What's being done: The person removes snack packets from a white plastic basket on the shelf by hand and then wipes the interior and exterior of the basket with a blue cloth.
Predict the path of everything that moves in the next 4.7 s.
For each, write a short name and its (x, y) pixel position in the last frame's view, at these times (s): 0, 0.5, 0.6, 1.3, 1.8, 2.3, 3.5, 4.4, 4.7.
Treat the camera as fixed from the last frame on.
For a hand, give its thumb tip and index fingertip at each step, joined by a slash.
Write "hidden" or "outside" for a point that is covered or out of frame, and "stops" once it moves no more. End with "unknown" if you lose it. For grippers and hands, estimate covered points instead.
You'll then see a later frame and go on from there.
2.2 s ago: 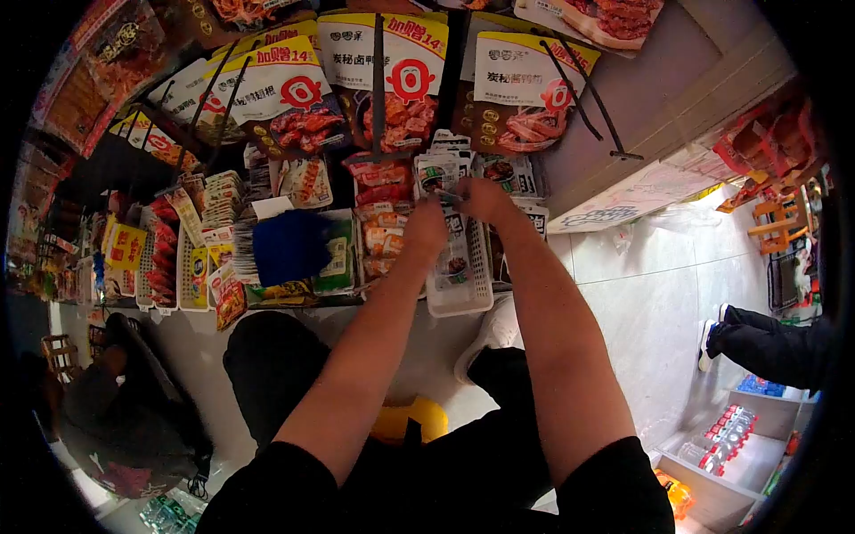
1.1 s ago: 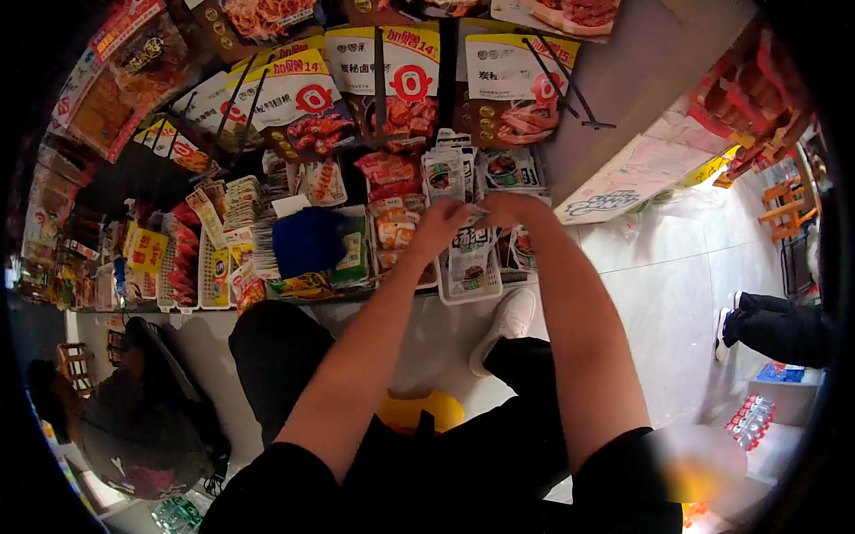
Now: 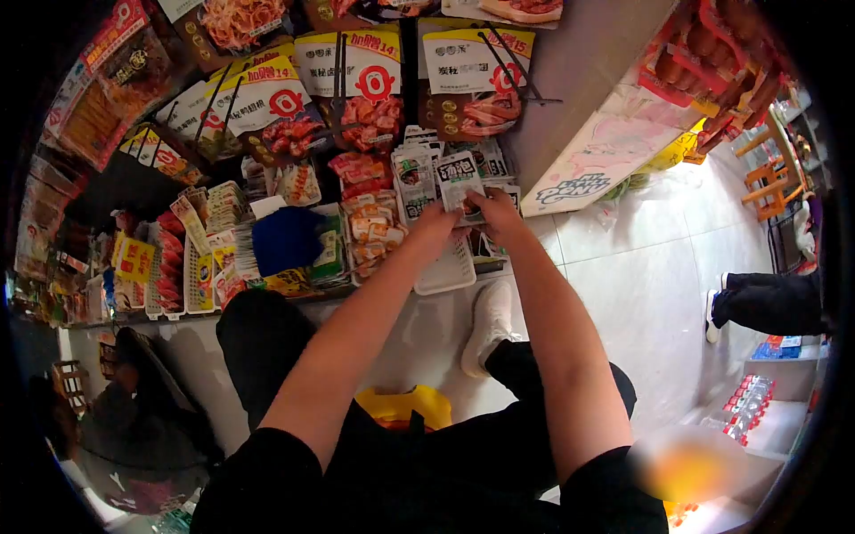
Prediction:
bunch of green-and-white snack packets: (460, 184) (481, 168) (483, 166) (466, 163) (477, 160) (477, 160) hidden hidden hidden
bunch of green-and-white snack packets: (413, 180) (413, 180) (413, 180) (413, 180) (410, 178) (408, 189) (464, 195) (479, 159) (471, 162)
left hand: (461, 207)/(464, 202) (479, 188)/(479, 189) (479, 189)/(480, 190) (447, 196)/(450, 200) (416, 206)/(419, 209) (407, 212)/(411, 215) (464, 213)/(466, 213) (471, 169)/(466, 173) (455, 178)/(452, 180)
right hand: (471, 193)/(469, 194) (495, 181)/(494, 177) (496, 176)/(494, 172) (482, 161)/(488, 159) (426, 169)/(435, 147) (422, 179)/(428, 170) (481, 207)/(481, 203) (497, 166)/(504, 155) (503, 171)/(510, 172)

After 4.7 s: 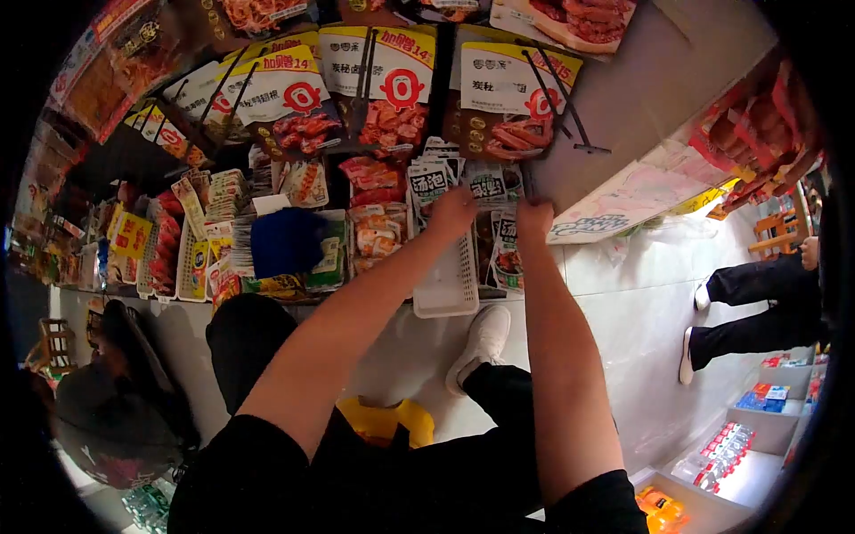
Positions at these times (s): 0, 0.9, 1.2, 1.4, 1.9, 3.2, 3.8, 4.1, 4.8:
bunch of green-and-white snack packets: (429, 190) (430, 199) (428, 199) (427, 199) (429, 203) (438, 267) (481, 253) (490, 233) (519, 201)
left hand: (473, 201)/(469, 202) (430, 214)/(430, 205) (437, 217)/(435, 212) (436, 216)/(434, 212) (439, 220)/(434, 211) (428, 211)/(427, 216) (483, 250)/(485, 243) (489, 244)/(493, 242) (504, 226)/(500, 213)
right hand: (523, 199)/(529, 200) (437, 184)/(455, 171) (439, 189)/(451, 182) (438, 189)/(447, 163) (439, 194)/(447, 176) (446, 233)/(453, 230) (506, 239)/(505, 244) (504, 252)/(506, 250) (530, 228)/(537, 228)

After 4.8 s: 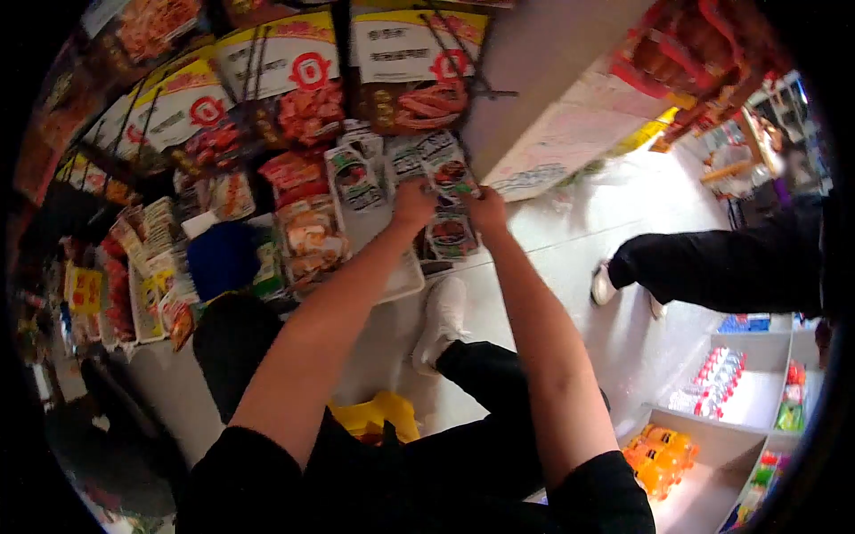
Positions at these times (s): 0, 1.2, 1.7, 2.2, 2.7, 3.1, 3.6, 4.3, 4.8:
bunch of green-and-white snack packets: (445, 168) (427, 162) (427, 162) (427, 162) (427, 162) (427, 162) (427, 162) (427, 162) hidden
bunch of green-and-white snack packets: (353, 178) (353, 178) (356, 186) (356, 196) (364, 177) (365, 182) (356, 203) (418, 210) (421, 166)
left hand: (433, 196)/(428, 184) (371, 220)/(373, 223) (389, 214)/(390, 224) (377, 219)/(378, 235) (396, 239)/(392, 243) (395, 241)/(391, 237) (359, 225)/(341, 200) (420, 242)/(423, 238) (422, 182)/(423, 180)
right hand: (462, 193)/(469, 192) (373, 182)/(382, 165) (361, 164)/(379, 138) (356, 179)/(370, 169) (372, 179)/(375, 167) (367, 168)/(362, 157) (377, 179)/(376, 172) (432, 222)/(431, 215) (437, 178)/(440, 172)

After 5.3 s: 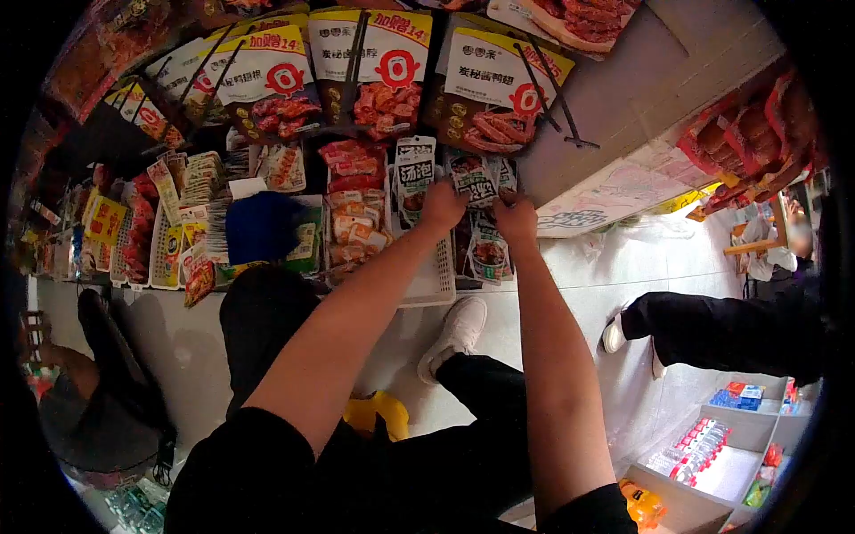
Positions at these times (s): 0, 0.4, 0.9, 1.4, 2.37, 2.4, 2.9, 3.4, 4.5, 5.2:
bunch of green-and-white snack packets: (415, 178) (415, 178) (418, 168) (402, 178) (397, 275) (396, 276) (402, 260) (400, 276) (471, 276) (456, 277)
left hand: (469, 195)/(453, 194) (447, 201)/(444, 201) (398, 205)/(404, 206) (403, 207)/(410, 215) (397, 240)/(394, 237) (396, 241)/(392, 239) (410, 228)/(406, 214) (413, 250)/(410, 244) (467, 281)/(471, 285) (452, 280)/(450, 277)
right hand: (498, 199)/(505, 198) (470, 178)/(478, 176) (415, 164)/(433, 157) (408, 170)/(423, 163) (437, 243)/(441, 234) (437, 243)/(442, 235) (451, 216)/(458, 207) (423, 278)/(429, 281) (484, 285)/(486, 275) (469, 289)/(471, 281)

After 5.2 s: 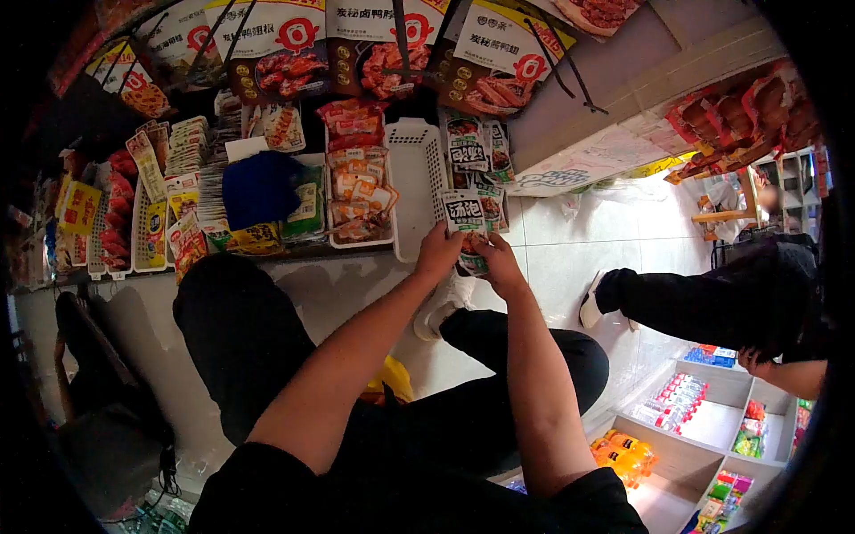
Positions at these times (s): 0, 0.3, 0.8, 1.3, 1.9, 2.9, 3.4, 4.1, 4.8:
white plastic basket: (418, 188) (418, 188) (418, 188) (418, 188) (418, 188) (420, 190) (429, 243) (472, 253) (209, 116)
bunch of green-and-white snack packets: (466, 227) (479, 219) (482, 206) stops
left hand: (459, 232)/(454, 230) (469, 231)/(467, 227) (470, 233)/(460, 224) (455, 237)/(449, 230) (343, 222)/(330, 219) (346, 274)/(333, 265) (347, 288)/(350, 253) (405, 378)/(410, 304) (97, 262)/(115, 198)
right hand: (476, 240)/(474, 233) (487, 233)/(483, 224) (493, 221)/(499, 217) (494, 228)/(500, 229) (423, 244)/(417, 248) (449, 251)/(447, 256) (463, 302)/(454, 305) (478, 409)/(477, 420) (386, 286)/(392, 288)

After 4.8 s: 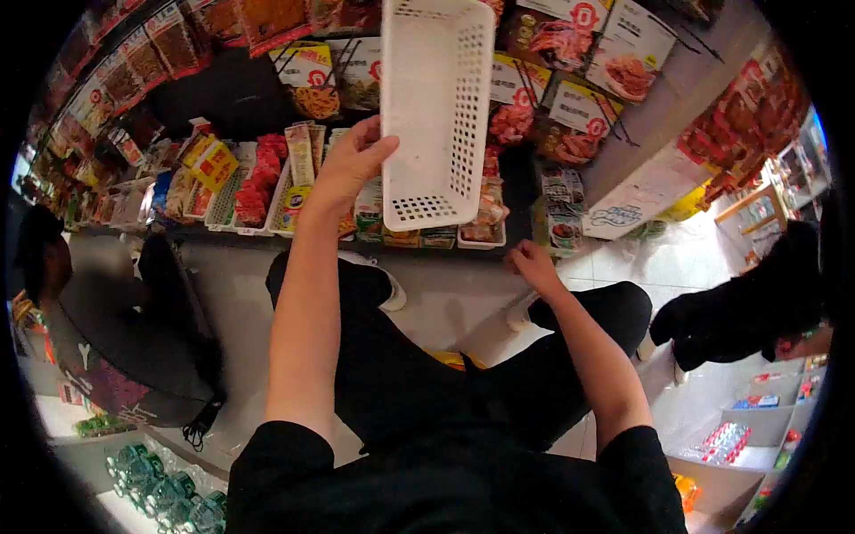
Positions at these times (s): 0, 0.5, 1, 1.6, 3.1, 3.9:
white plastic basket: (434, 113) (367, 102) (388, 98) (508, 128) (556, 160) (546, 180)
blue cloth: hidden hidden hidden (629, 151) (569, 138) (576, 170)
left hand: (393, 137)/(391, 122) (343, 122)/(345, 114) (370, 115)/(366, 110) (498, 176)/(467, 133) (545, 201)/(539, 146) (525, 197)/(521, 166)
right hand: (510, 252)/(511, 257) (400, 201)/(402, 180) (458, 158)/(446, 154) (650, 157)/(633, 142) (586, 127)/(576, 114) (591, 144)/(601, 107)

